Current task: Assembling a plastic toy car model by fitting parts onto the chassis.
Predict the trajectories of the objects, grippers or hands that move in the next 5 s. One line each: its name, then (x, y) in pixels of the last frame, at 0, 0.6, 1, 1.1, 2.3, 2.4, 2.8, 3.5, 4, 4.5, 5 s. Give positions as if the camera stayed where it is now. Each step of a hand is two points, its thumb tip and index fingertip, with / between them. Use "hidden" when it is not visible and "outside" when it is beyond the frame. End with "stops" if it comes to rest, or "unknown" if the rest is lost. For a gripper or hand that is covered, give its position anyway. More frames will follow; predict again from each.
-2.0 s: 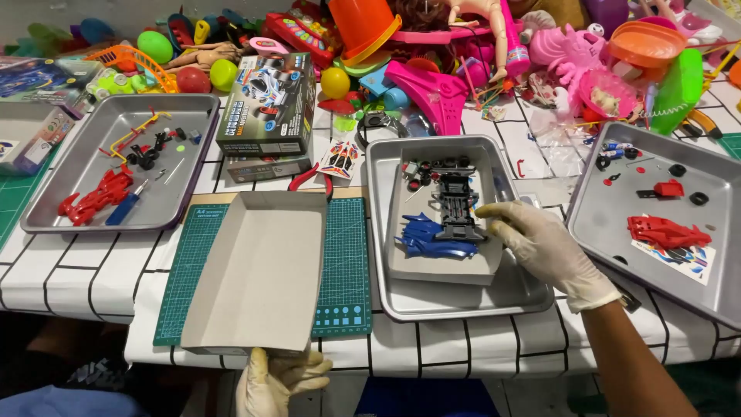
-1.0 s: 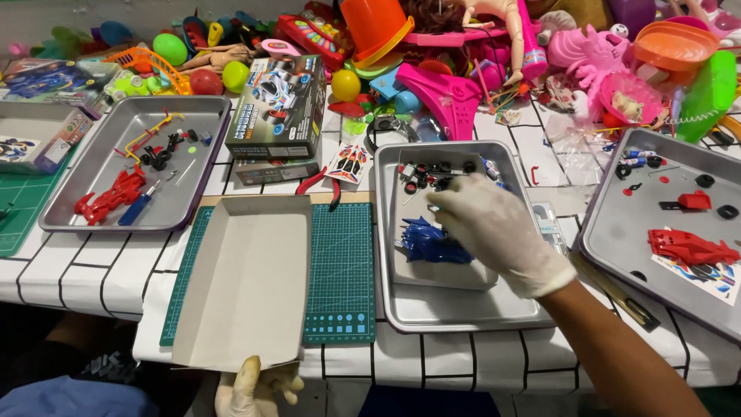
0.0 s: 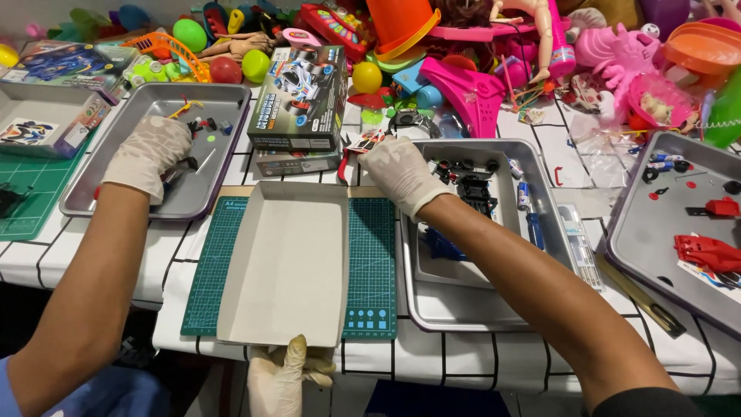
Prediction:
black toy car chassis: (476, 195) (481, 215) (477, 209) (485, 207) (455, 191) (454, 193) (453, 199) (421, 146) (403, 142) (394, 137) (395, 143)
left hand: (301, 330)/(280, 322) (290, 332)/(307, 347) (467, 207)/(471, 190) (470, 193)/(470, 175) (437, 153)/(436, 146) (440, 159)/(437, 152) (448, 178)/(440, 173) (407, 140)/(407, 141) (385, 135)/(385, 138) (377, 130)/(379, 131) (379, 133)/(373, 125)
right hand: (379, 159)/(376, 168) (473, 191)/(464, 175) (479, 195)/(476, 170) (478, 195)/(474, 169) (471, 166)/(469, 154) (478, 167)/(476, 157) (471, 177)/(473, 174) (479, 147)/(477, 137) (435, 196)/(432, 186) (434, 195)/(436, 183) (473, 188)/(459, 182)

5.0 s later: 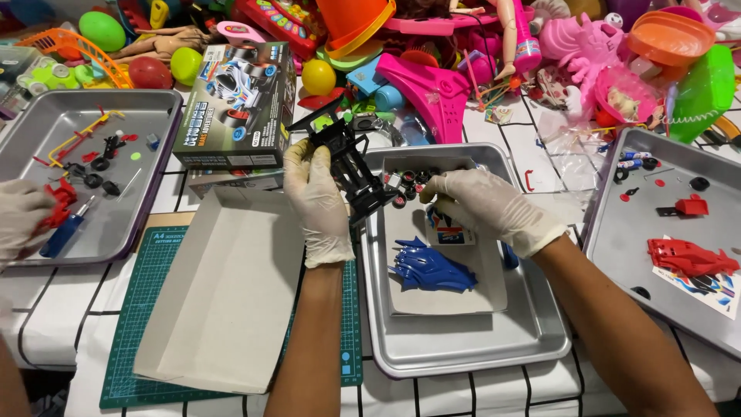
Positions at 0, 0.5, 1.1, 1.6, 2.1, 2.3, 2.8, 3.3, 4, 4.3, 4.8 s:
black toy car chassis: (346, 162) (354, 168) (367, 171) (408, 202) (425, 218) (425, 218) (430, 219) (431, 219) (428, 219) (429, 218) (432, 203)
left hand: (330, 148)/(322, 139) (331, 147)/(328, 141) (348, 148)/(346, 144) (397, 173)/(377, 156) (434, 188)/(432, 183) (428, 183)/(427, 181) (431, 185)/(430, 181) (433, 185)/(430, 181) (432, 182)/(428, 177) (435, 182)/(431, 177) (420, 187)/(437, 169)
right hand: (441, 204)/(425, 197) (438, 193)/(429, 191) (440, 189)/(434, 184) (438, 184)/(435, 180) (435, 181)/(436, 178) (436, 176)/(432, 164) (433, 176)/(438, 172) (431, 177)/(437, 172) (439, 176)/(435, 172) (439, 178)/(440, 173) (450, 171)/(450, 173)

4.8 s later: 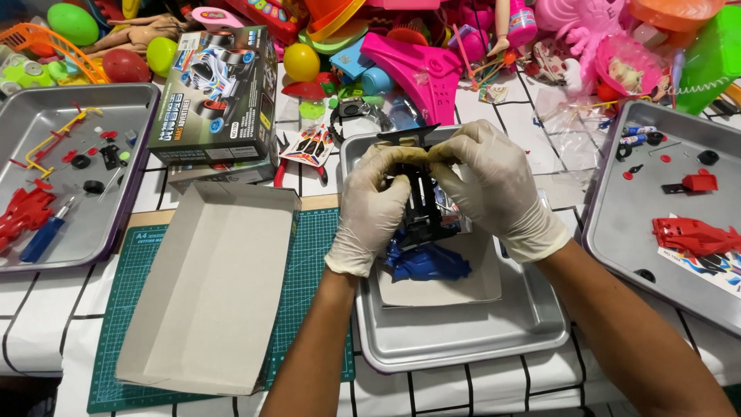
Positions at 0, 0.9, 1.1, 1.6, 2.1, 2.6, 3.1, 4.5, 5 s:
black toy car chassis: (419, 190) (418, 182) (417, 182) (414, 175) (417, 174) (418, 172) (419, 174) (411, 172) (410, 173)
left hand: (407, 173)/(423, 154) (415, 170)/(418, 129) (418, 171)/(421, 127) (409, 165)/(408, 120) (412, 166)/(409, 120) (413, 164)/(412, 122) (413, 167)/(416, 124) (421, 166)/(408, 120) (417, 169)/(407, 120)
right hand: (438, 156)/(437, 157) (437, 155)/(433, 158) (440, 154)/(434, 158) (430, 164)/(424, 152) (431, 161)/(425, 155) (430, 159)/(427, 150) (431, 157)/(430, 152) (435, 156)/(428, 138) (441, 157)/(416, 150)

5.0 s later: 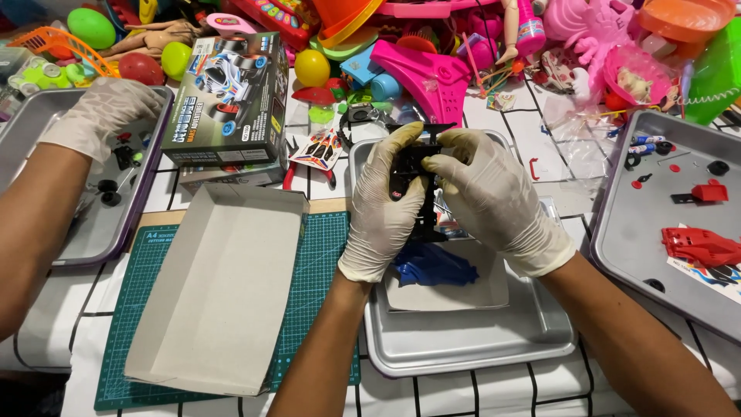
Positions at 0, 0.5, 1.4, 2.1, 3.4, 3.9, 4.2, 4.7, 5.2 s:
left hand: (425, 175)/(416, 127) (427, 175)/(418, 127) (423, 180)/(419, 130) (421, 180)/(417, 127) (426, 182)/(430, 125) stops
right hand: (449, 164)/(425, 157) (445, 170)/(421, 153) (448, 175)/(421, 162) (443, 173)/(425, 161) (432, 170)/(431, 154) stops

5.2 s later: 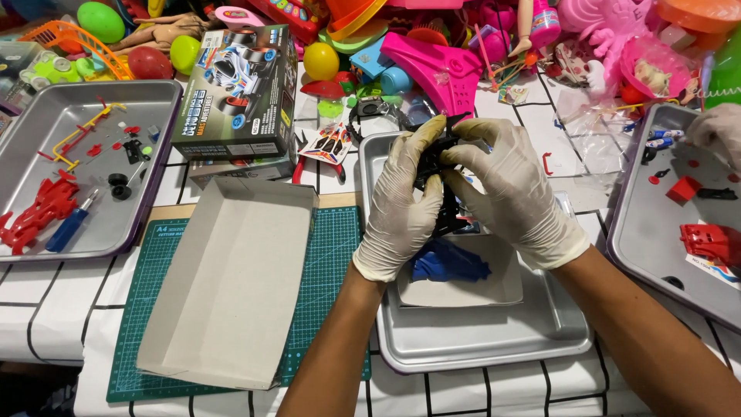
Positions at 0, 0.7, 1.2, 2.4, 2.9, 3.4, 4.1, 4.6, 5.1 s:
black toy car chassis: (439, 173) (442, 173) (438, 175) (433, 178) (385, 165) (369, 157) (365, 156) (371, 154) (370, 152)
left hand: (435, 176)/(441, 121) (439, 176)/(443, 122) (436, 179)/(439, 125) (436, 170)/(435, 126) (389, 151)/(369, 107) (365, 140)/(329, 97) (358, 137)/(324, 97) (369, 144)/(344, 98) (363, 145)/(339, 98)
right hand: (444, 167)/(440, 156) (449, 163)/(463, 138) (445, 171)/(457, 147) (447, 163)/(452, 147) (451, 206)/(453, 188) (461, 173)/(452, 163) (465, 162)/(457, 161) (448, 168)/(466, 152) (459, 197)/(467, 176)

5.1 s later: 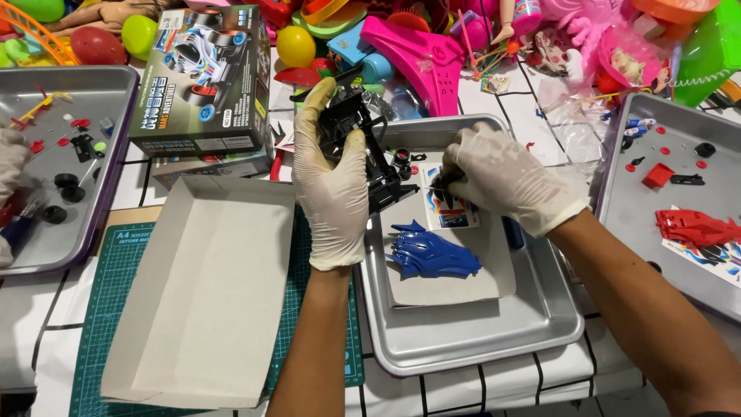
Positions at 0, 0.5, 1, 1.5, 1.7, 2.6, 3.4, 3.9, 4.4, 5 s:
black toy car chassis: (362, 144) (348, 141) (343, 140) (354, 146) (358, 147) (360, 149) (389, 160) (416, 190) stops
left hand: (355, 135)/(328, 83) (337, 129)/(304, 79) (333, 130)/(296, 79) (345, 129)/(315, 81) (355, 126)/(325, 78) (362, 128)/(335, 77) (394, 141)/(380, 83) (422, 174)/(427, 138) (424, 173)/(427, 138) (421, 167)/(423, 134)
right hand: (449, 188)/(456, 166) (427, 178)/(422, 179) (435, 154)/(417, 149) (420, 175)/(416, 171) (423, 174)/(415, 159) (430, 170)/(423, 162) (436, 160)/(431, 148) (434, 142)/(424, 136) (425, 135)/(412, 121) (431, 132)/(424, 126)

